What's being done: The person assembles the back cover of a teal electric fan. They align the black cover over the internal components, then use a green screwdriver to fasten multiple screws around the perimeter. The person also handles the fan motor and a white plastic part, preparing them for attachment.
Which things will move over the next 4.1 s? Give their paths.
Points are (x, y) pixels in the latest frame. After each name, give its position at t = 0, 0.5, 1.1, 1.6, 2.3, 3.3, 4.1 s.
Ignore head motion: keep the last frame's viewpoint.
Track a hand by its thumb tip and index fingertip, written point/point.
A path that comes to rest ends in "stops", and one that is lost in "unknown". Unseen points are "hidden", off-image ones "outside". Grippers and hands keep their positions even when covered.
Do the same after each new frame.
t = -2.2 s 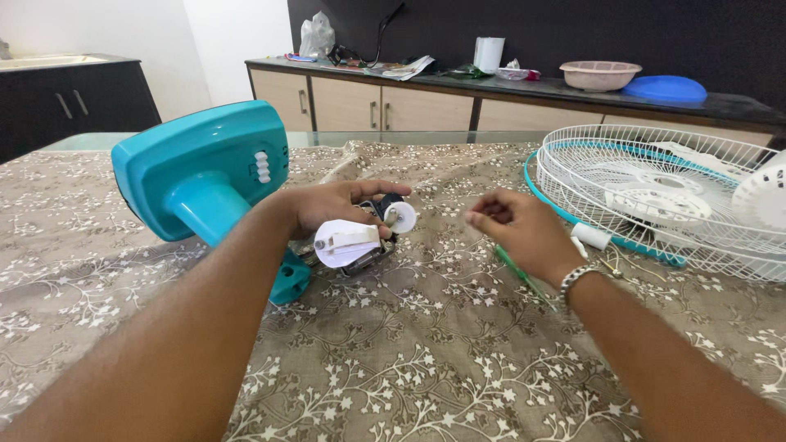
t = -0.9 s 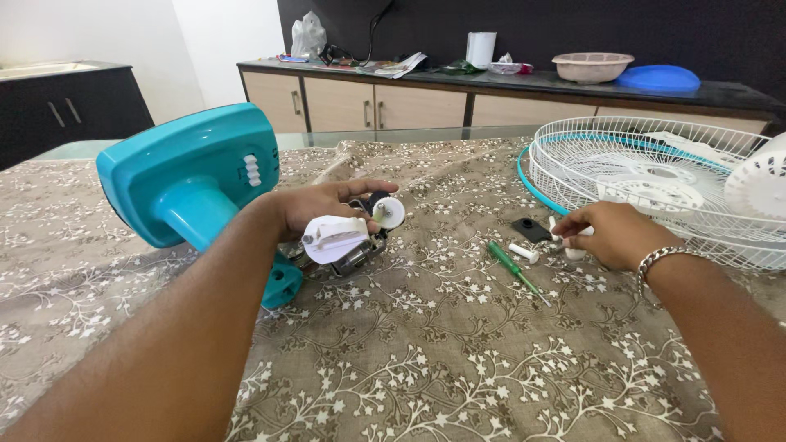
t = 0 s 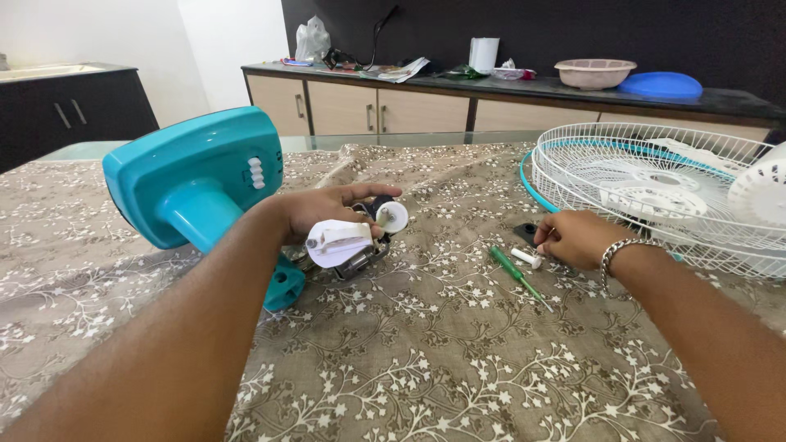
green screwdriver: (517, 274) (517, 274) hidden hidden hidden (514, 274) (417, 169)
small metal screw: (538, 248) (493, 197) hidden hidden hidden (387, 222) (387, 215)
right hand: (543, 250)/(542, 247) (501, 202)/(498, 210) (389, 220)/(387, 213) (388, 215)/(386, 217) (386, 212)/(395, 209) (491, 272)/(502, 256) (419, 166)/(425, 155)

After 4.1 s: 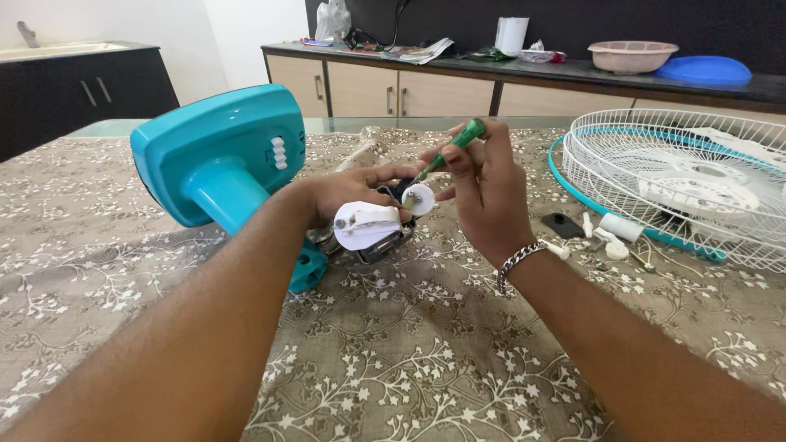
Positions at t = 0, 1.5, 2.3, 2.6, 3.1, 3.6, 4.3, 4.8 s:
green screwdriver: (447, 151) (421, 166) (424, 168) (416, 168) (415, 170) (422, 168) (469, 134) (443, 151)
left hand: (403, 219)/(422, 176) (399, 211)/(414, 173) (402, 212)/(417, 180) (402, 215)/(410, 164) (403, 211)/(418, 180) (404, 212)/(417, 177) (399, 211)/(412, 185) (400, 208)/(414, 183)
right hand: (450, 148)/(456, 136) (423, 174)/(420, 152) (427, 175)/(427, 152) (408, 184)/(419, 152) (407, 185)/(400, 138) (413, 181)/(407, 133) (453, 135)/(460, 111) (439, 148)/(443, 138)

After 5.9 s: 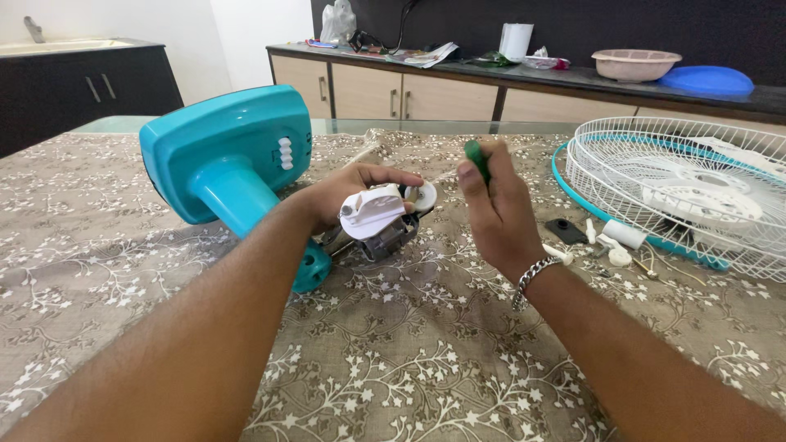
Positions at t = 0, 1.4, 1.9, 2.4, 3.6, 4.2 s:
green screwdriver: (474, 165) (469, 185) (440, 184) (434, 179) (431, 193) (437, 194)
right hand: (458, 167)/(463, 176) (448, 193)/(439, 185) (419, 190)/(418, 174) (414, 190)/(413, 189) (408, 200)/(415, 193) (417, 201)/(420, 195)

